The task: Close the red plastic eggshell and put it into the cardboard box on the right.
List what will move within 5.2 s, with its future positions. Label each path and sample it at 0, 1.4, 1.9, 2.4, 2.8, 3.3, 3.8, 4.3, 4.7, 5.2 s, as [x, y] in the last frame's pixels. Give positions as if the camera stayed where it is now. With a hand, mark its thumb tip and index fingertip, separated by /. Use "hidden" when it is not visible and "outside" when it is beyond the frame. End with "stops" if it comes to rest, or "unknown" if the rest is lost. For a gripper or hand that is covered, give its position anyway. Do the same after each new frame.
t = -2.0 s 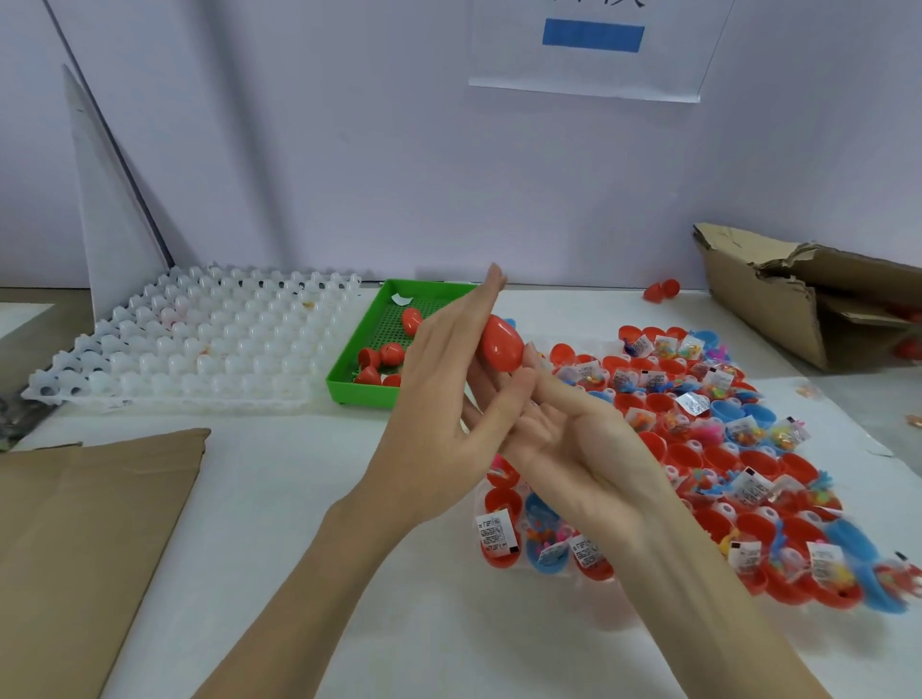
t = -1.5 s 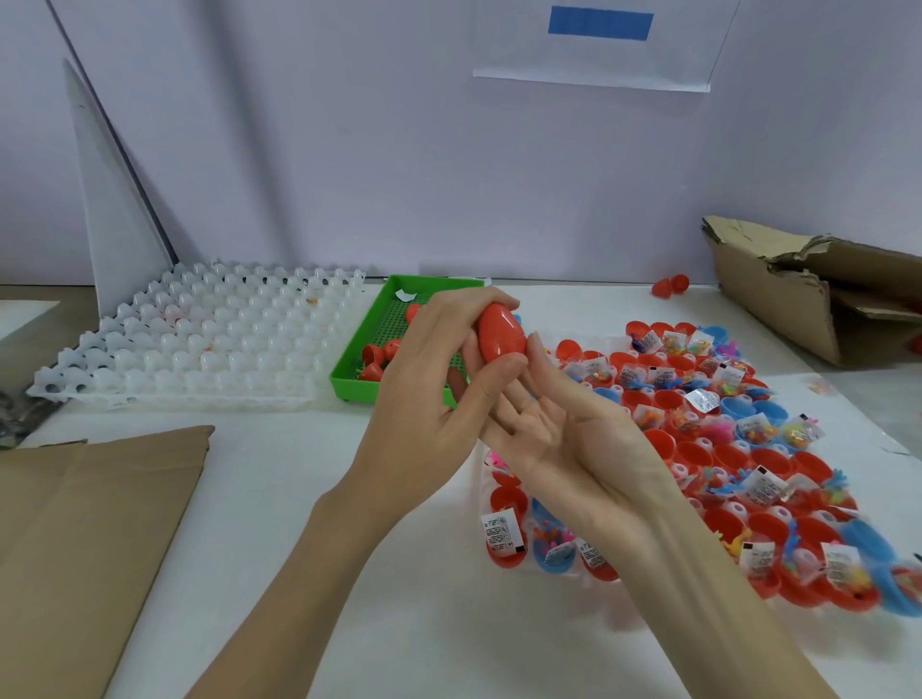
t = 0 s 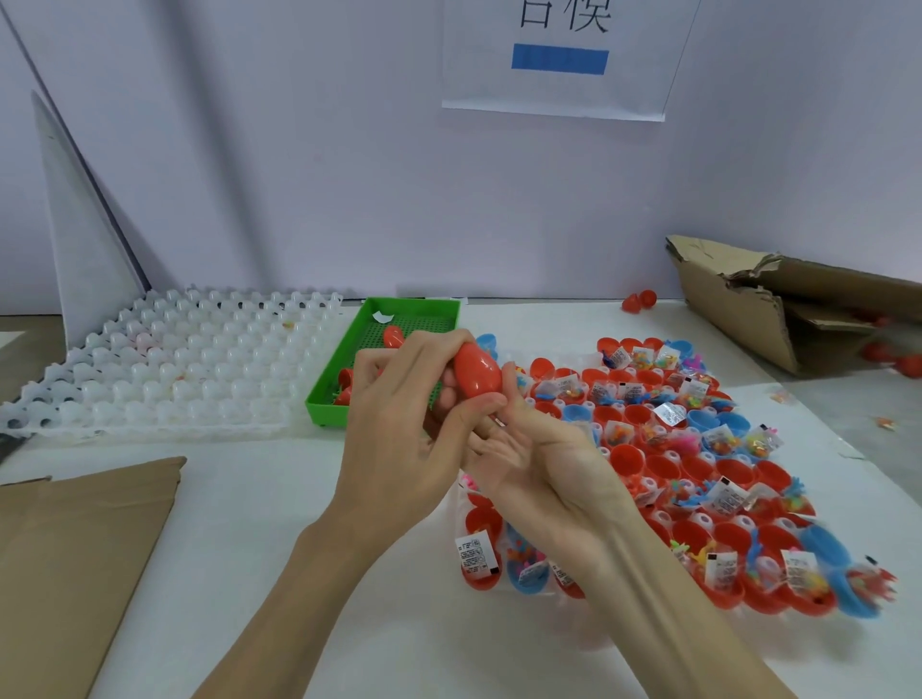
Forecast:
red plastic eggshell: [612, 352] [612, 352] [603, 323] [494, 384] [477, 370] [475, 363] [475, 355] [473, 354] [461, 355] [472, 358]
left hand: [488, 378]/[471, 348] [451, 362]/[472, 384] [468, 372]/[465, 385] [487, 394]/[470, 381] [473, 384]/[473, 371] [458, 374]/[463, 353] [477, 376]/[472, 333] [464, 367]/[475, 320] [458, 360]/[475, 333] [475, 367]/[475, 312]
right hand: [498, 381]/[458, 381] [622, 317]/[607, 317] [619, 296]/[617, 297] [523, 363]/[522, 366] [484, 375]/[494, 351] [472, 378]/[475, 337] [495, 359]/[489, 321] [482, 363]/[486, 341] [476, 372]/[466, 351] [475, 374]/[435, 361]

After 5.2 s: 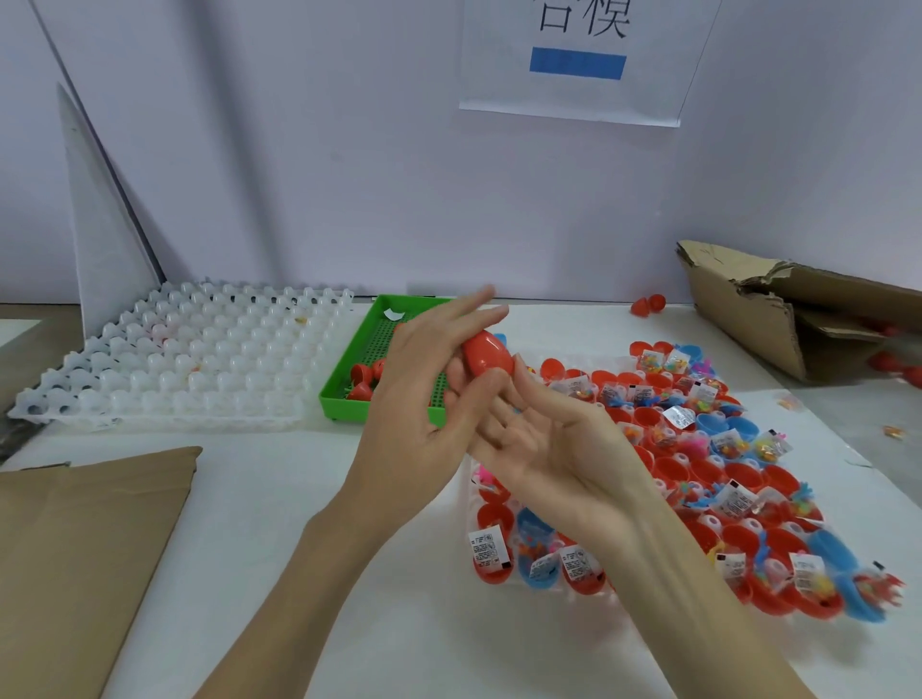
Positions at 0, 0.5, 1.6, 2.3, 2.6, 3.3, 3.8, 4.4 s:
red plastic eggshell: [487, 356] [486, 362] [810, 255] hidden hidden hidden hidden hidden
red plastic eggshell: [645, 356] [645, 356] [645, 356] [590, 346] [512, 390] [470, 384] [499, 395] [510, 410]
small white paper slip: hidden hidden hidden [585, 356] [502, 406] [456, 387] [486, 382] [498, 452]
small yellow wrapped toy: hidden hidden hidden hidden [497, 477] [495, 481] [535, 382] [508, 410]
left hand: [493, 365]/[493, 311] [497, 372]/[496, 334] [403, 323]/[444, 374] [514, 408]/[513, 365] [511, 403]/[514, 384] [463, 381]/[459, 379] [473, 383]/[484, 374] [499, 399]/[511, 381]
right hand: [494, 372]/[453, 358] [499, 379]/[461, 361] [653, 308]/[645, 309] [607, 326]/[598, 330] [527, 384]/[518, 393] [489, 461]/[502, 454] [546, 375]/[544, 366] [518, 390]/[520, 385]

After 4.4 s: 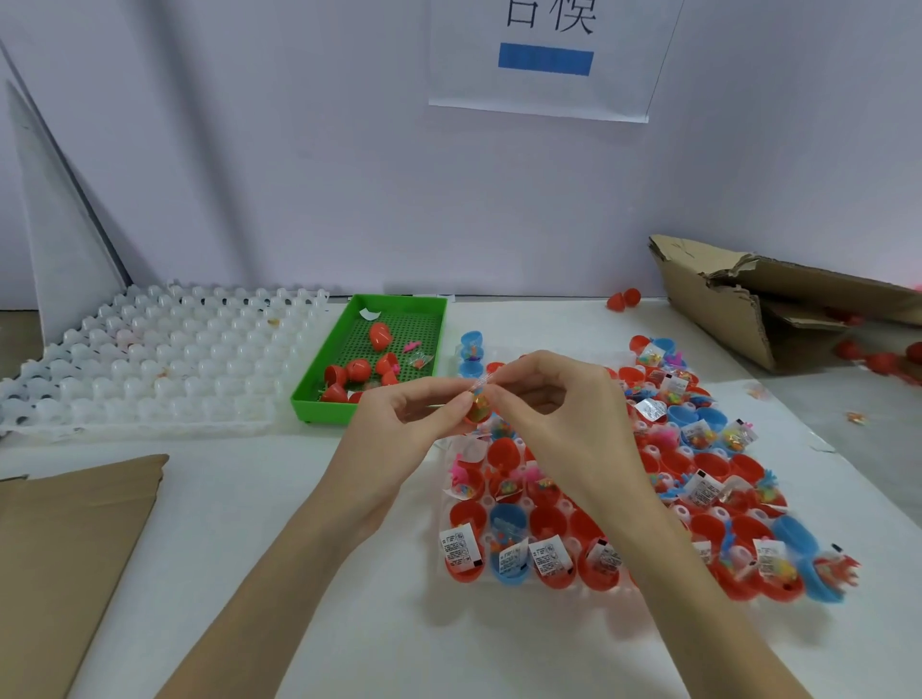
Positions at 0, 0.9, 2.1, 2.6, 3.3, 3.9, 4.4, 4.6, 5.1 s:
red plastic eggshell: [480, 408] [435, 383] [476, 412] [469, 414] [462, 422] [477, 399] [470, 386] [465, 381] [470, 387]
small white paper slip: [470, 450] [466, 448] [471, 400] [469, 412] [461, 425] [475, 392] [452, 367] [448, 368] hidden
small yellow wrapped toy: [478, 408] [424, 389] [466, 414] hidden hidden hidden [456, 376] [447, 378] hidden
left hand: [470, 396]/[482, 378] [410, 389]/[418, 379] [453, 396]/[450, 394] [458, 393]/[462, 395] [452, 405]/[460, 404] [470, 400]/[467, 389] [449, 373]/[446, 376] [445, 376]/[435, 382] [455, 390]/[464, 381]
right hand: [488, 387]/[490, 382] [469, 429]/[459, 420] [494, 393]/[485, 388] [492, 404]/[478, 402] [466, 436]/[458, 421] [486, 396]/[475, 381] [499, 389]/[482, 355] [496, 375]/[485, 346] [481, 390]/[471, 361]

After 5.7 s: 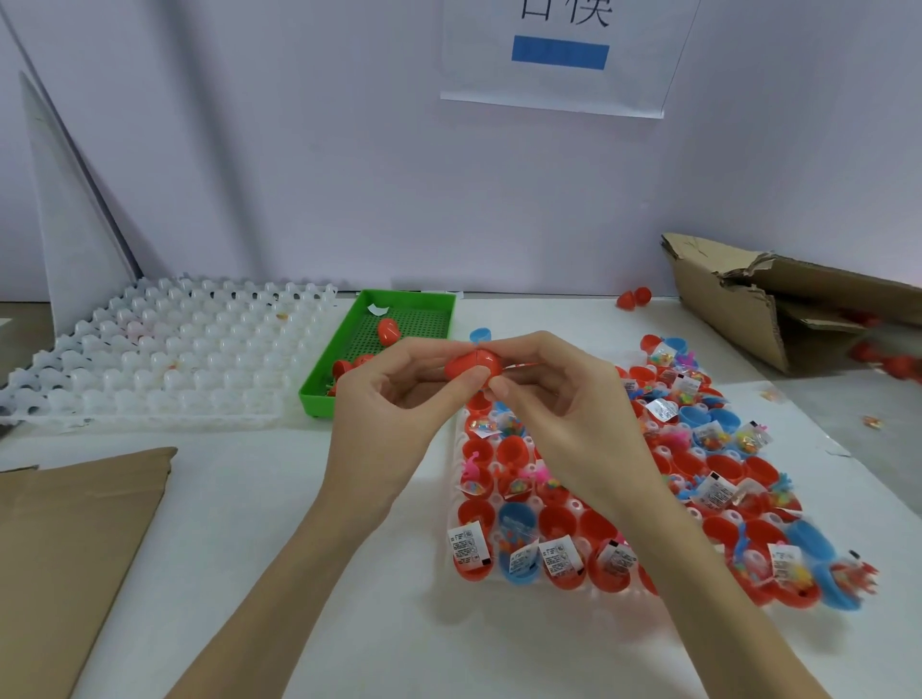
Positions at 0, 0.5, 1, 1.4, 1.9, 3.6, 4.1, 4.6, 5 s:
left hand: [482, 371]/[475, 341] [483, 381]/[479, 332] [476, 386]/[474, 338] [478, 387]/[476, 333] [474, 370]/[491, 312] unknown
right hand: [494, 382]/[485, 350] [500, 379]/[487, 350] [493, 383]/[491, 353] [492, 384]/[490, 356] [492, 370]/[456, 357] [480, 370]/[436, 372] [486, 368]/[436, 371] [482, 366]/[431, 373] [481, 385]/[450, 382]

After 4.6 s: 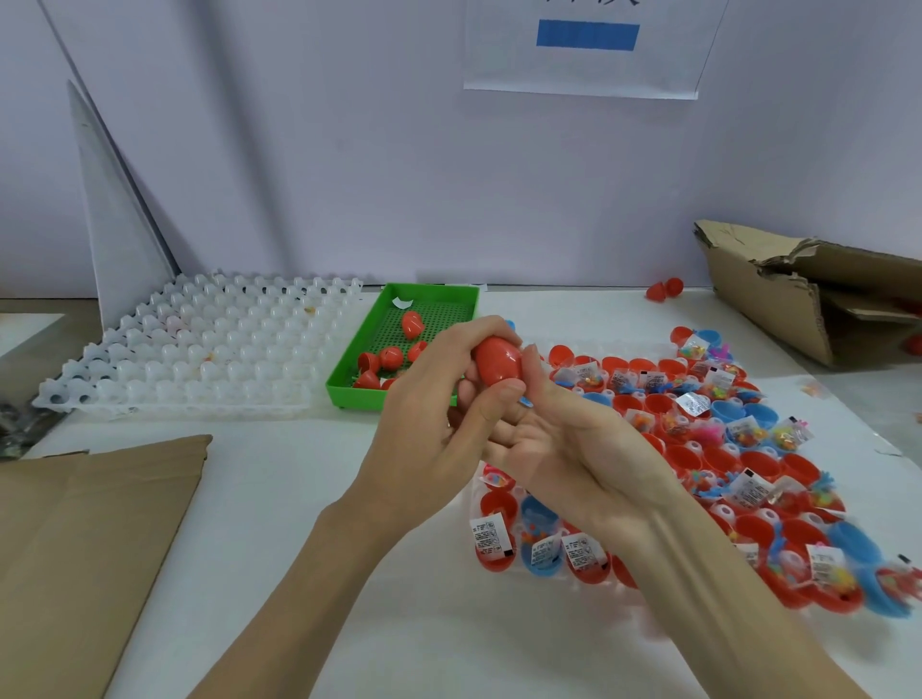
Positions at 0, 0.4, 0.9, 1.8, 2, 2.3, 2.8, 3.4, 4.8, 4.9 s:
red plastic eggshell: [689, 342] [689, 342] [689, 342] [689, 342] [689, 342] [689, 342] [689, 342] [689, 342] [655, 318] [619, 340]
left hand: [503, 369]/[512, 334] [509, 370]/[508, 334] [513, 377]/[501, 345] [515, 374]/[515, 339] [516, 373]/[513, 314] [516, 390]/[506, 324] [509, 386]/[499, 322] [524, 388]/[507, 300] [500, 383]/[502, 373] [514, 390]/[515, 370]
right hand: [504, 357]/[454, 365] [504, 377]/[472, 373] [510, 376]/[473, 385] [519, 354]/[479, 354] [513, 357]/[494, 346] [506, 356]/[494, 355] [506, 358]/[489, 353] [498, 365]/[491, 345] [672, 297]/[677, 297] [631, 319]/[636, 324]

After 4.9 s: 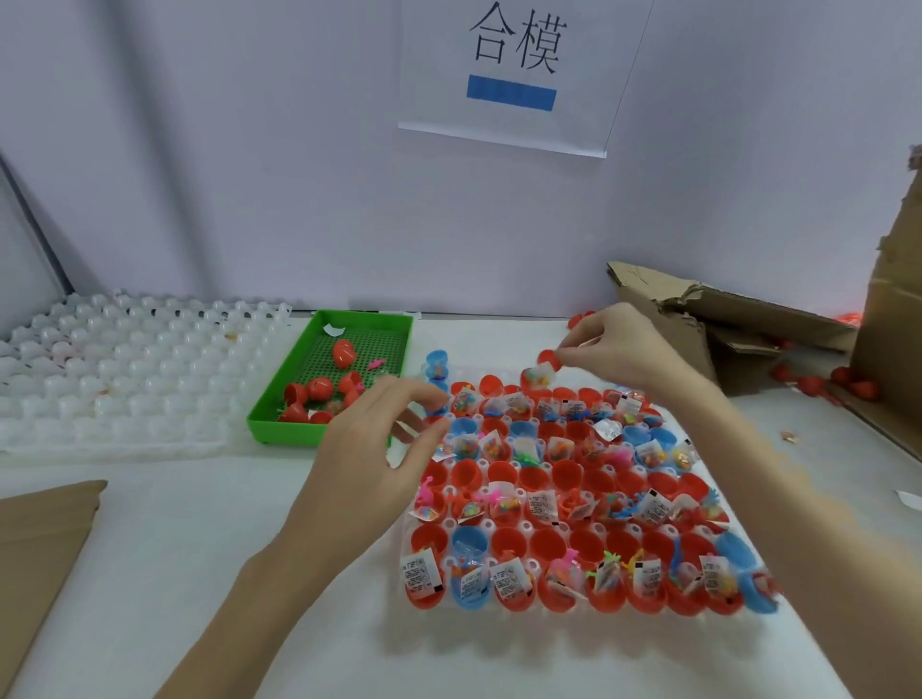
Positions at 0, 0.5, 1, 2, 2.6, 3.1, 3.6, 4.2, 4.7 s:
red plastic eggshell: [543, 370] [451, 398] [442, 382] [422, 396] [422, 405] [425, 388] [411, 383] [417, 387] [416, 392]
left hand: [445, 423]/[446, 403] [446, 416]/[451, 387] [427, 398]/[440, 375] [424, 399]/[415, 373] [408, 397]/[410, 402] [422, 401]/[423, 358] [426, 390]/[432, 342] [434, 401]/[431, 345] [430, 398]/[419, 365]
right hand: [553, 351]/[557, 356] [469, 382]/[473, 390] [458, 378]/[453, 355] [433, 398]/[432, 376] [415, 407]/[424, 382] [443, 384]/[439, 366] [430, 400]/[417, 377] [442, 382]/[385, 380] [439, 384]/[408, 388]

